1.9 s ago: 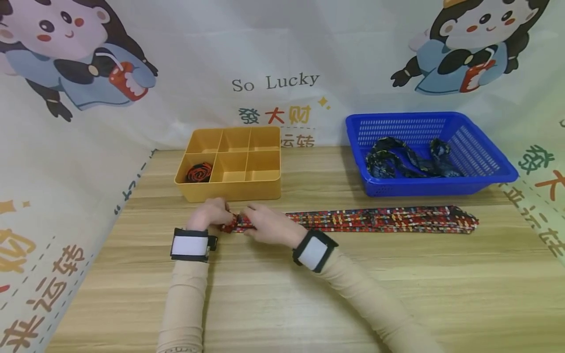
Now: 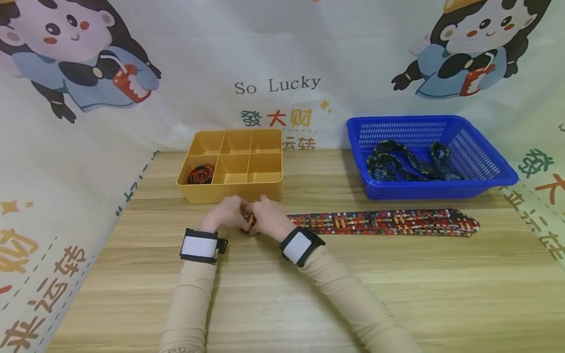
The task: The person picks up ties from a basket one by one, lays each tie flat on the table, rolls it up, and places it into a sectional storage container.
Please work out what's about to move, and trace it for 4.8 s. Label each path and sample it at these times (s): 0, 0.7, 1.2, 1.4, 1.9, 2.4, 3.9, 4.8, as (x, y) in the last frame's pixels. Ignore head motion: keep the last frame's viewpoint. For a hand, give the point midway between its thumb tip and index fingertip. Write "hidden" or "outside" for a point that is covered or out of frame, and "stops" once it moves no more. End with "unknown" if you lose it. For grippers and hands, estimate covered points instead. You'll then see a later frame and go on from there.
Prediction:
red multicolored patterned tie: (362, 223) (365, 223) (368, 223) (369, 222) (372, 223) (374, 221) (336, 224) (379, 223)
left hand: (247, 220) (249, 222) (253, 218) (255, 220) (262, 219) (262, 223) (280, 224) (284, 219)
right hand: (246, 222) (253, 219) (257, 219) (258, 218) (266, 220) (308, 220) (334, 215) (284, 215)

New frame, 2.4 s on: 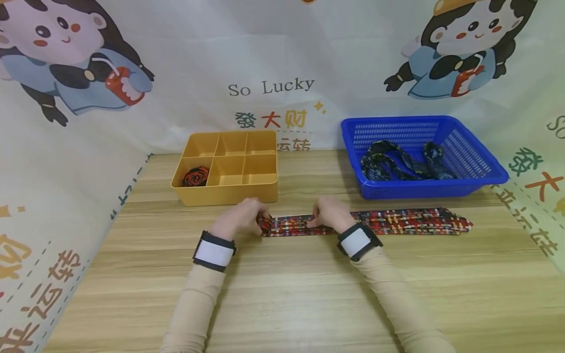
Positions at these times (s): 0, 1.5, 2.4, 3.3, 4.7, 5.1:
red multicolored patterned tie: (369, 221) (332, 224) (374, 222) stops
left hand: (258, 224) (276, 225) (279, 220) (292, 222) stops
right hand: (304, 221) (329, 216) (280, 217) (287, 219) (296, 220) (302, 221)

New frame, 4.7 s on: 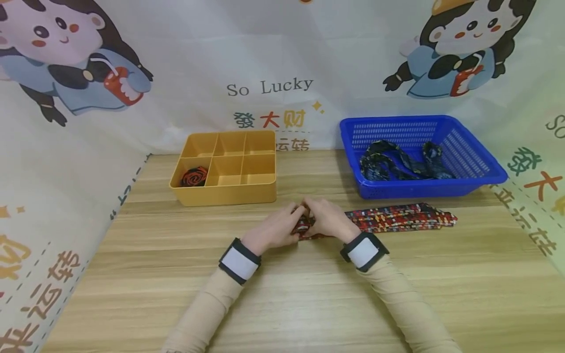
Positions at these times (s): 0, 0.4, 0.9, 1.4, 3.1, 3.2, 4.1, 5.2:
red multicolored patterned tie: (378, 219) (375, 219) (346, 228) (351, 227) (349, 230) (346, 231) (311, 229) (336, 228)
left hand: (294, 223) (292, 225) (280, 226) (286, 222) (301, 232) (301, 232) (300, 229) (295, 231)
right hand: (295, 220) (301, 220) (355, 223) (397, 218) (378, 211) (355, 208) (303, 226) (363, 221)

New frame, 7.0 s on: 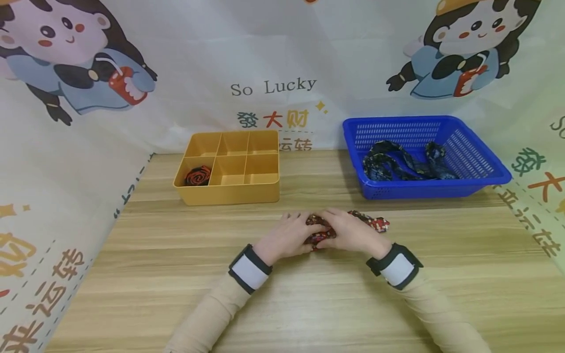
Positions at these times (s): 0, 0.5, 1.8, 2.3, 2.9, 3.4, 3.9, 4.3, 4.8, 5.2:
red multicolored patterned tie: (320, 230) (321, 230) (329, 234) (330, 235) (325, 239) (317, 235) (322, 234) (283, 188) (241, 165) (238, 173)
left hand: (312, 234) (313, 231) (312, 235) (316, 237) (317, 229) (311, 213) (311, 229) (268, 186) (231, 162) (233, 170)
right hand: (307, 224) (309, 226) (333, 225) (330, 226) (320, 218) (323, 205) (330, 193) (372, 183) stops

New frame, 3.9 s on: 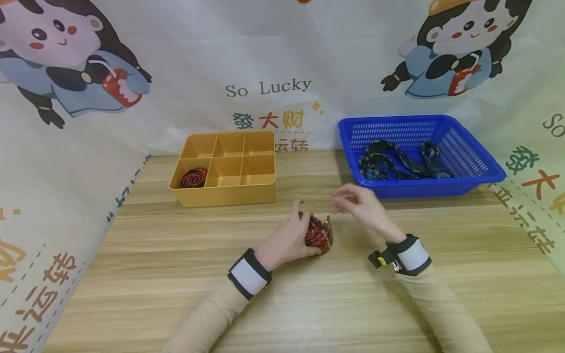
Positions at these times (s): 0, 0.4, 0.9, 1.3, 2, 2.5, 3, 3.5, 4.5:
red multicolored patterned tie: (319, 234) (279, 189) (237, 166) (235, 174) (228, 175) stops
dark blue floral tie: (391, 162) (391, 162) (391, 162) (391, 162) (391, 162) (391, 162) (392, 152) (378, 141) (321, 197)
left hand: (308, 230) (265, 187) (227, 163) (230, 171) (268, 176) (271, 194) (271, 197) (271, 198) (284, 218)
right hand: (326, 194) (368, 183) (367, 183) (367, 183) (367, 183) (369, 161) (354, 171) (359, 144) (348, 177)

